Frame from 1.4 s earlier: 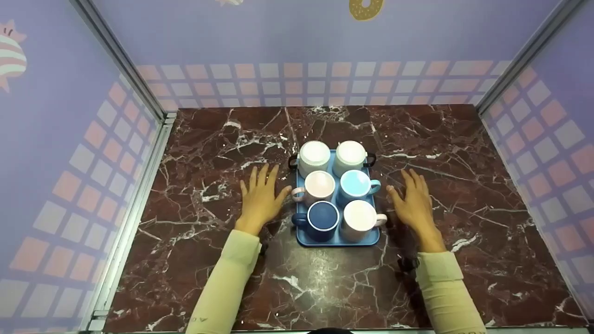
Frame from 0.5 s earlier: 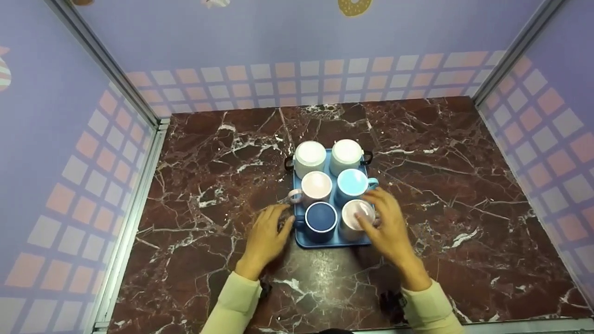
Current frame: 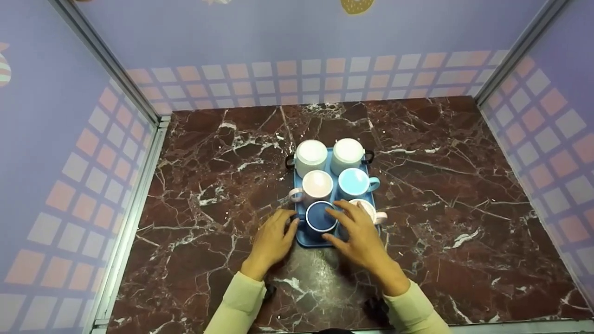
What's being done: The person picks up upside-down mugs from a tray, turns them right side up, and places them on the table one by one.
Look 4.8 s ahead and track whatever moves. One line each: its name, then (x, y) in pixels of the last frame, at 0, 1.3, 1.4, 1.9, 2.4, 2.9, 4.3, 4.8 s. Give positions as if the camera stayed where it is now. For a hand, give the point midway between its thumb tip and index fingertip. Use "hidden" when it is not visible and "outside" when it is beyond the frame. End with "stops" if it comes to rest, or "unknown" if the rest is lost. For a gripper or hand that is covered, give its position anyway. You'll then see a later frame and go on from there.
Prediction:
dark blue mug: (320, 221) (318, 222) (318, 222) (319, 217) (324, 209) (339, 202) (349, 201) (351, 200)
left hand: (295, 212) (300, 216) (300, 216) (298, 211) (301, 201) (315, 196) (317, 199) (321, 210)
right hand: (322, 218) (317, 220) (316, 219) (319, 211) (325, 208) (334, 203) (344, 202) (346, 202)

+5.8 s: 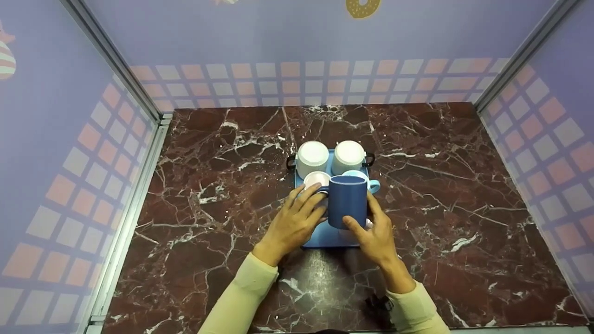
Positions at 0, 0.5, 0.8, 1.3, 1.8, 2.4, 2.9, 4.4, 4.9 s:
right hand: (349, 199) (361, 195) (361, 197) (354, 207) (351, 208) (351, 208) (348, 210) (377, 206) (384, 215)

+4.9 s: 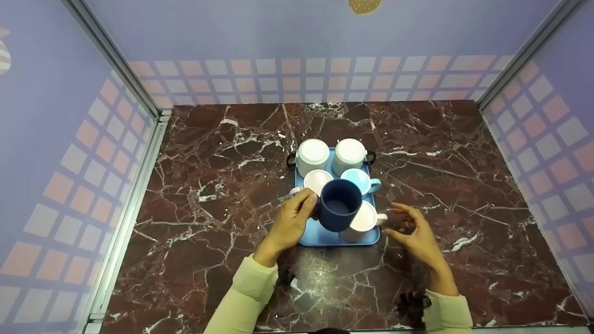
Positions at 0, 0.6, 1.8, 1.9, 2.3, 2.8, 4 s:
dark blue mug: (339, 205) (339, 207) (309, 186) (304, 183) (284, 172) (258, 162) (235, 155)
left hand: (314, 199) (313, 201) (282, 186) (278, 184) (260, 176) (238, 169) (224, 161)
right hand: (384, 214) (373, 221) stops

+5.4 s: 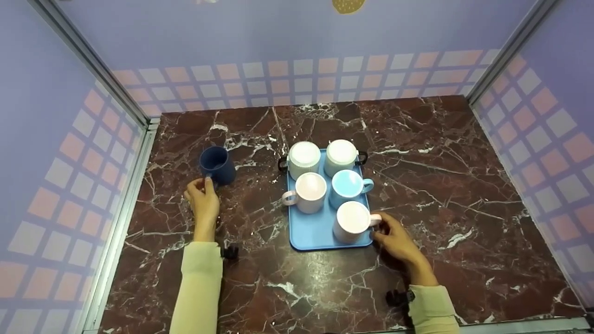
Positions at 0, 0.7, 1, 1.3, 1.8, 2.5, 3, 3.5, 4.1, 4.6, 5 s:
left hand: (203, 175) (235, 198) (251, 202) (267, 203) (295, 207) (323, 218) (331, 219) (339, 218) (342, 218) stops

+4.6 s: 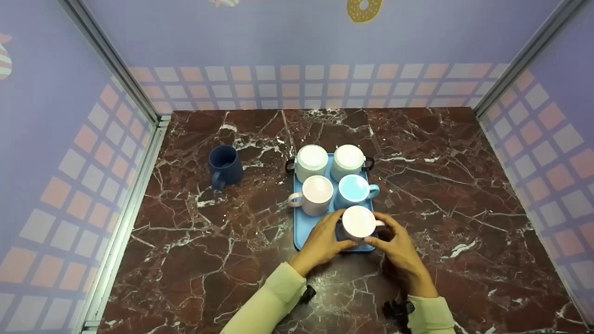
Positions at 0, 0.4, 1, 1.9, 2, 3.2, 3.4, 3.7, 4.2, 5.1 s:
pale pink mug: (356, 226) (357, 226) (356, 222) (345, 216) (344, 214) stops
left hand: (348, 222) (349, 222) (349, 219) (338, 210) stops
right hand: (364, 222) (365, 222) (364, 219) (354, 211) stops

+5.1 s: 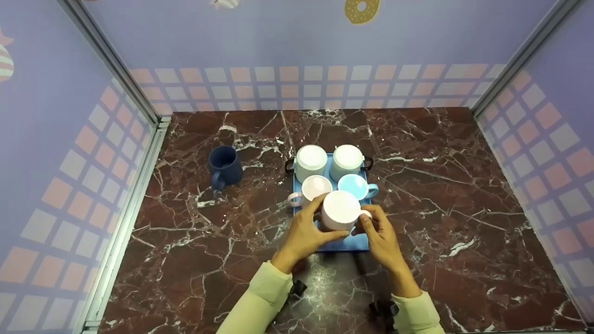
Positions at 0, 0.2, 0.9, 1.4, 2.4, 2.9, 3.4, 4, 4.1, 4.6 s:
pale pink mug: (341, 212) (341, 212) (344, 217) (344, 222) (340, 224) (340, 225) (341, 222) (342, 224) (343, 225) (346, 229)
left hand: (337, 210) (337, 209) (330, 217) (332, 222) (330, 222) (333, 222) (336, 221) (336, 217) (337, 215) (343, 218)
right hand: (355, 210) (356, 211) (362, 208) (363, 209) (358, 229) (358, 238) (360, 238) (361, 235) stops

